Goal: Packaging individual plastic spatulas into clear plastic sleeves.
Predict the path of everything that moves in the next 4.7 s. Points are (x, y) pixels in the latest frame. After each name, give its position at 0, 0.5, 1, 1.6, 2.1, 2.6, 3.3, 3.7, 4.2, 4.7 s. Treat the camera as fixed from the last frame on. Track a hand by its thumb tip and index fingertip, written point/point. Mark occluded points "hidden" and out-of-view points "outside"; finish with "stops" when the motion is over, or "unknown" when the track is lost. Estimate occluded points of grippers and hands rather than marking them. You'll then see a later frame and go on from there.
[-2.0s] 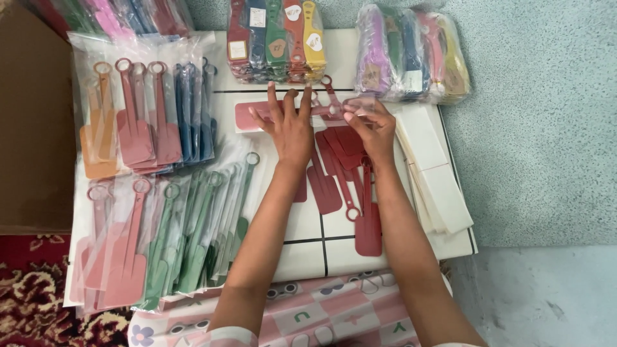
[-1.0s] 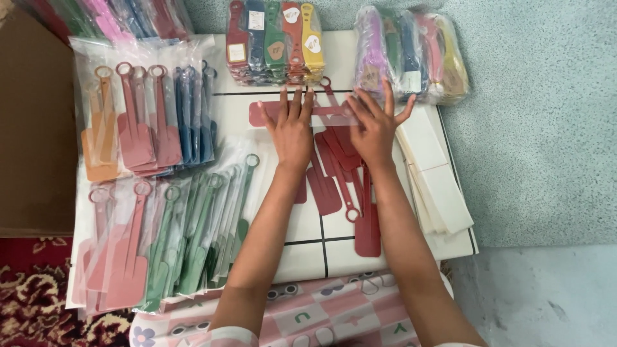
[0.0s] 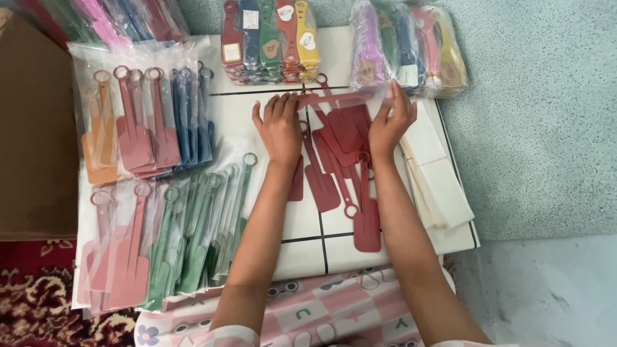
red spatula in clear sleeve: (326, 99) (340, 84) (354, 94) (357, 92) (218, 93) (164, 109) stops
left hand: (290, 108)/(295, 95) (319, 112)/(321, 102) (323, 125)/(324, 113) (318, 111)/(325, 110) (222, 94)/(224, 82) (211, 131)/(190, 112) (322, 142)/(325, 123) (352, 122)/(345, 116) (413, 128)/(413, 114) (380, 96)/(383, 94)
right hand: (388, 97)/(394, 81) (360, 96)/(361, 90) (362, 97)/(364, 104) (366, 98)/(366, 101) (358, 98)/(355, 96) (370, 92)/(361, 95) (395, 87)/(364, 91) (355, 99)/(350, 102) (439, 114)/(452, 102) (410, 104)/(430, 92)

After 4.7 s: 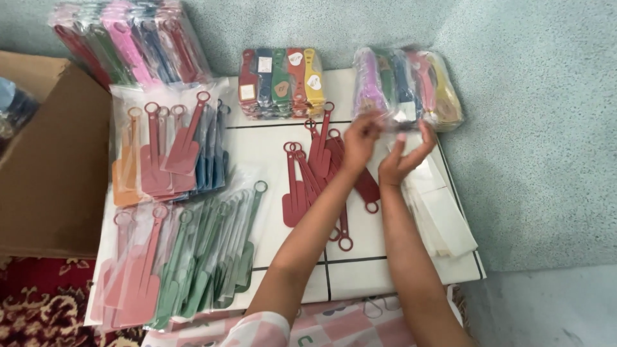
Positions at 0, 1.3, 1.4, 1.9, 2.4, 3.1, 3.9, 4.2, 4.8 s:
clear plastic sleeve: (395, 123) (330, 159) (331, 167) (327, 184) (352, 147) (313, 124) stops
left hand: (378, 126)/(382, 124) (326, 130)/(321, 132) (331, 139)/(327, 138) (344, 154)/(340, 153) (332, 162)/(336, 156) (278, 119)/(277, 120) (268, 118)/(266, 124) (267, 118)/(264, 127) (269, 117)/(270, 115)
right hand: (404, 133)/(421, 122) (351, 152)/(342, 142) (351, 148)/(345, 133) (351, 147)/(348, 135) (379, 127)/(379, 124) (389, 132)/(381, 131) (368, 142)/(363, 132) (366, 139)/(363, 133) (361, 142)/(360, 133)

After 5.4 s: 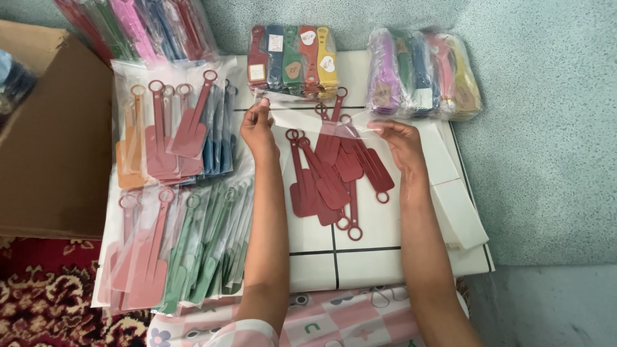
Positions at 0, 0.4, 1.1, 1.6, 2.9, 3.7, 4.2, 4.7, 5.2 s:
left hand: (266, 102)/(266, 105) (269, 103)/(270, 106) (272, 103)/(271, 109) (271, 101)/(279, 107) (289, 99)/(286, 105) (277, 99)/(277, 104) (272, 99)/(273, 106) (271, 96)/(272, 106) (261, 97)/(266, 108)

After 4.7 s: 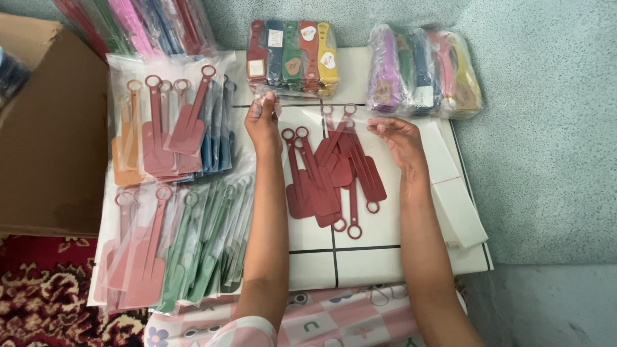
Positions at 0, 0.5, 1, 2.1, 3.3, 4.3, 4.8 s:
clear plastic sleeve: (320, 113) (317, 114) (338, 121) (330, 117) (324, 114) (338, 128) (333, 125)
red plastic spatula: hidden hidden hidden hidden (358, 134) (369, 153) (381, 128)
left hand: (270, 93)/(272, 103) (260, 94)/(266, 105) (332, 113)/(325, 100) (338, 126)/(332, 104) (318, 108)/(337, 103) (347, 130)/(345, 125) (338, 125)/(336, 122)
right hand: (378, 127)/(374, 117) (379, 126)/(374, 118) (376, 123)/(371, 120) (346, 131)/(346, 122) (378, 117)/(380, 112) (353, 133)/(354, 131) (393, 114)/(399, 97)

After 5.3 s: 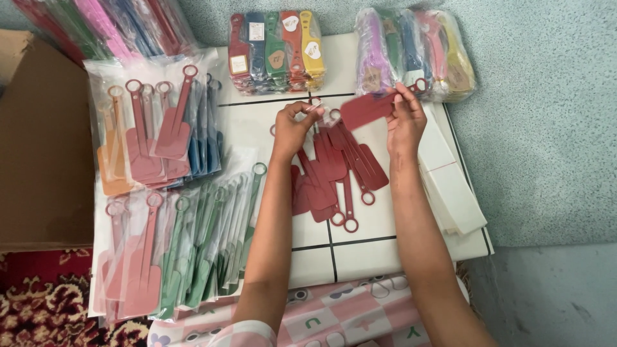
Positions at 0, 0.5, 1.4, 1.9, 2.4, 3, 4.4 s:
clear plastic sleeve: (316, 116) (315, 115) (317, 118) (315, 118) (312, 120) (309, 123) (285, 125)
red plastic spatula: (376, 105) (395, 126) (369, 96) (367, 101) (366, 102) (372, 104) (372, 102)
left hand: (322, 114)/(318, 113) (321, 113)/(318, 113) (321, 115)/(318, 113) (323, 114)/(318, 113) (326, 115)/(321, 113) (326, 116)/(327, 112) (334, 137)/(332, 102)
right hand: (399, 97)/(402, 84) (410, 92)/(399, 90) (390, 101)/(390, 99) (385, 102)/(386, 96) (385, 100)/(390, 92) (391, 96)/(393, 89) (388, 94)/(396, 85)

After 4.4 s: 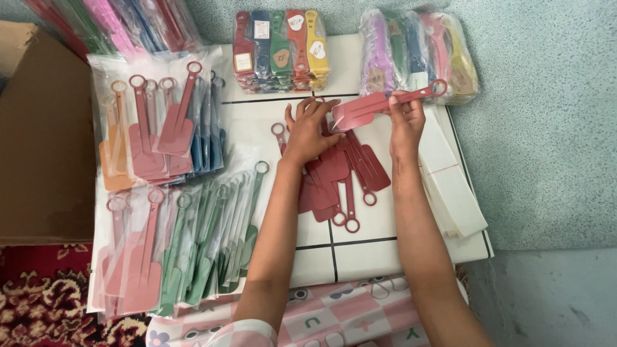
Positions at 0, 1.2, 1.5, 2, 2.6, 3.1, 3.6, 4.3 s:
clear plastic sleeve: (289, 125) (284, 124) (280, 125) (281, 126) (276, 125) (274, 125) stops
red plastic spatula: (377, 105) (374, 107) (366, 97) (371, 105) (365, 98) (370, 105) (364, 96) (364, 97)
left hand: (338, 139)/(337, 104) (344, 135)/(344, 102) (340, 129)/(334, 97) (341, 132)/(339, 101) (337, 125)/(332, 96) (339, 129)/(336, 99) (335, 128)/(330, 95) (331, 117)/(332, 93)
right hand: (393, 97)/(401, 88) (381, 106)/(393, 97) (413, 98)/(411, 96) (380, 103)/(390, 100) (415, 98)/(401, 102) (380, 104)/(388, 97) (385, 103)/(385, 100) (375, 106)/(376, 103)

